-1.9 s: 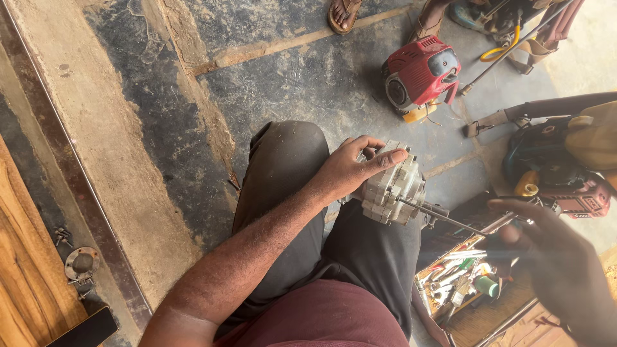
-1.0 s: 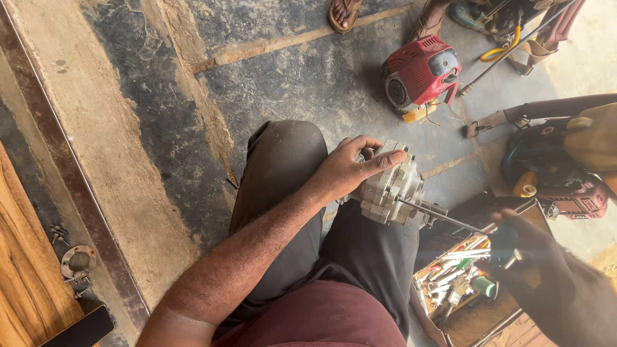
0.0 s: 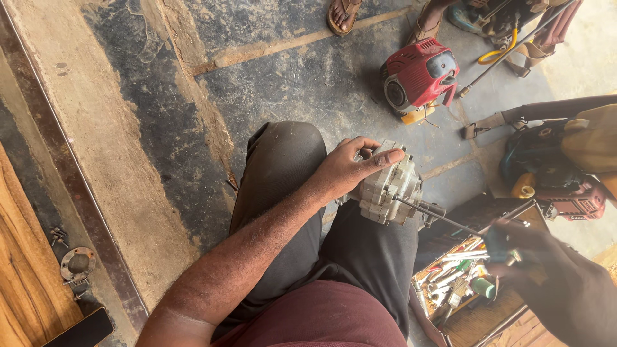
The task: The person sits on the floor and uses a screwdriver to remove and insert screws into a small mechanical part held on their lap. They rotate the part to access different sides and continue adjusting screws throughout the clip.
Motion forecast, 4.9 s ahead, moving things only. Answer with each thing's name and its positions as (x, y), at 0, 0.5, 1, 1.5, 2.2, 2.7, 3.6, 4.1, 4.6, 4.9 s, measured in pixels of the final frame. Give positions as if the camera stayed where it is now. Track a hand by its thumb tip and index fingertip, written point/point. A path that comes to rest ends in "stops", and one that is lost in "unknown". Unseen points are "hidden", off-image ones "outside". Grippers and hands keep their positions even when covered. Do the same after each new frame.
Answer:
teal T-handle screwdriver: (463, 227) (462, 227) (457, 232) (452, 231) (457, 214) (438, 204) (434, 204) (440, 211) stops
left hand: (393, 163)/(378, 153) (392, 163)/(378, 154) (393, 161)/(374, 151) (391, 160)/(374, 151) (392, 154)/(379, 147) (392, 169)/(393, 146) (410, 207)/(405, 198) (379, 201)/(384, 195) (389, 203)/(390, 185) (376, 203)/(379, 197)
right hand: (502, 266)/(513, 242) (493, 274)/(501, 234) (485, 263)/(493, 228) (484, 247)/(490, 218) (475, 240)/(490, 221) (464, 230)/(495, 198) (405, 222)/(444, 190) (414, 204)/(401, 185) (408, 200)/(415, 192) (412, 204)/(405, 192)

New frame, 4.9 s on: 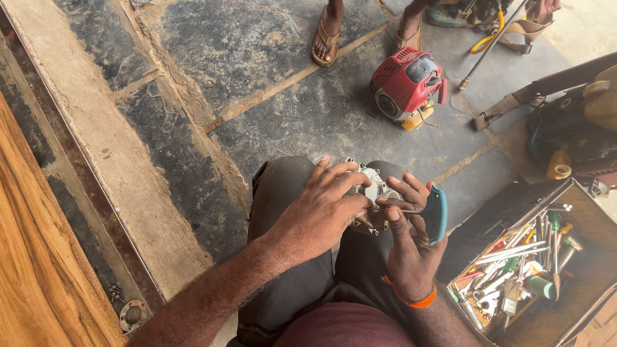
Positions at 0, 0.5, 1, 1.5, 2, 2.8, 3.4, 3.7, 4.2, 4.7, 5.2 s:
teal T-handle screwdriver: (415, 212) (415, 214) (411, 213) (417, 210) (419, 210) (419, 209) (421, 210) (415, 213) (416, 211) (454, 200) (467, 211)
left hand: (360, 216)/(363, 210) (372, 214)/(364, 200) (361, 214)/(359, 201) (365, 217)/(364, 200) (374, 215)/(364, 195) (374, 216)/(362, 202) (374, 216)/(364, 199) (360, 216)/(362, 205) (353, 215)/(353, 193) (357, 212)/(351, 203) (361, 219)/(360, 203)
right hand: (385, 211)/(379, 202) (382, 213)/(398, 196) (383, 213)/(376, 200) (386, 211)/(382, 204) (385, 206)/(389, 200) (384, 206)/(389, 203) (381, 206)/(384, 200) (378, 211)/(372, 200) (385, 208)/(390, 200) (428, 200)/(422, 198) (454, 204)/(449, 203)

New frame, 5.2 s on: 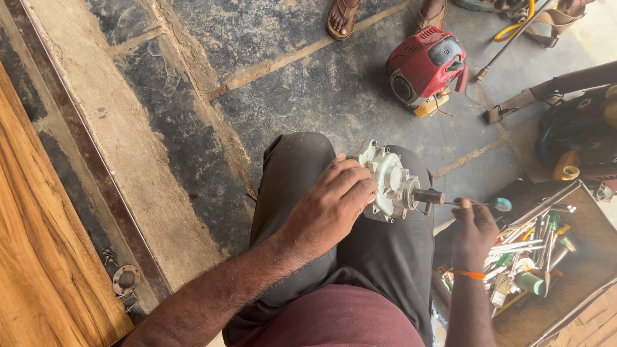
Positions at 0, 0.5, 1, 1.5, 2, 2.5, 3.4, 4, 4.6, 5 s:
silver metal gearbox housing: (389, 181) (386, 181) (385, 181) (376, 182) (377, 181) (385, 182) (388, 182) (384, 180) (379, 180) (379, 183)
left hand: (374, 203)/(375, 187) (371, 207)/(372, 173) (361, 142)/(376, 133) (360, 150)/(374, 136) (362, 151)/(373, 135) (372, 155)/(379, 139) (384, 165)/(386, 137) (370, 161)/(373, 137) stops
right hand: (465, 196)/(459, 195) (381, 219)/(387, 216) (444, 177)/(462, 165) (381, 209)/(384, 195) (389, 203)/(383, 187) (398, 214)/(394, 198) (407, 210)/(394, 198) (385, 195)/(399, 207) (382, 207)/(397, 194) (381, 207)/(397, 199)

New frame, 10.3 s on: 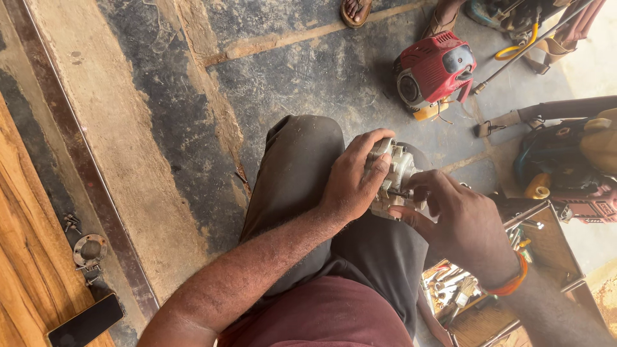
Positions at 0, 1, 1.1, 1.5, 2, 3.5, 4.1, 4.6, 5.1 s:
long dark screw: (398, 194) (396, 193) (397, 193) (398, 194) (399, 193) (422, 176) (421, 180) hidden hidden
left hand: (386, 156)/(389, 131) (385, 155)/(389, 132) (386, 156)/(389, 130) (386, 156)/(389, 133) (386, 156)/(390, 132) (389, 156)/(391, 127) (417, 186)/(422, 171) (230, 144)/(228, 144) (242, 128)/(236, 136)
right hand: (400, 208)/(414, 193) (399, 204)/(414, 197) (400, 204)/(413, 191) (398, 209)/(413, 191) (400, 206)/(412, 186) (437, 188)/(430, 187) (426, 196)/(428, 182) (428, 187)/(443, 181) (406, 203)/(425, 188)

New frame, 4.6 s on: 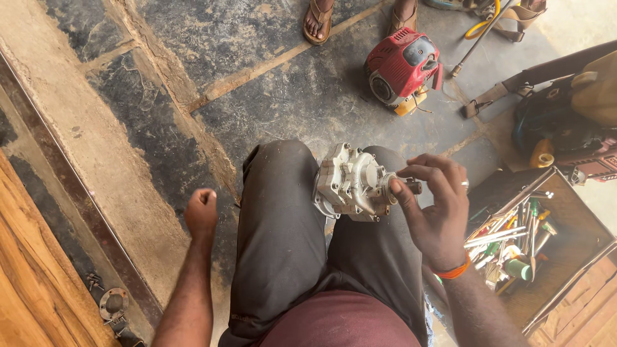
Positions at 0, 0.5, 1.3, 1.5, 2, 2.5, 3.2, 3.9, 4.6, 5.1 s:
silver metal gearbox housing: (355, 183) (355, 184) (349, 182) (337, 177) (308, 180) (325, 181) (333, 188) (350, 203) (361, 207) (359, 207)
teal T-handle screwdriver: hidden hidden hidden hidden hidden hidden hidden hidden (453, 212) (441, 208)
left hand: (216, 180)/(215, 181) (223, 164)/(222, 171) (330, 139)/(339, 135) (319, 138)/(328, 133) (279, 142)/(298, 139) (303, 148)/(309, 139) (312, 166)/(317, 145) (334, 176)/(333, 171) (356, 202)/(348, 177) (354, 202)/(348, 178)
right hand: (393, 185)/(405, 176) (380, 204)/(394, 185) (412, 216)/(412, 192) (381, 252)/(373, 235) (400, 230)/(403, 226) (388, 247)/(403, 248) (377, 221)/(377, 205) (398, 208)/(405, 207) (489, 209)/(476, 211) (467, 199)/(456, 204)

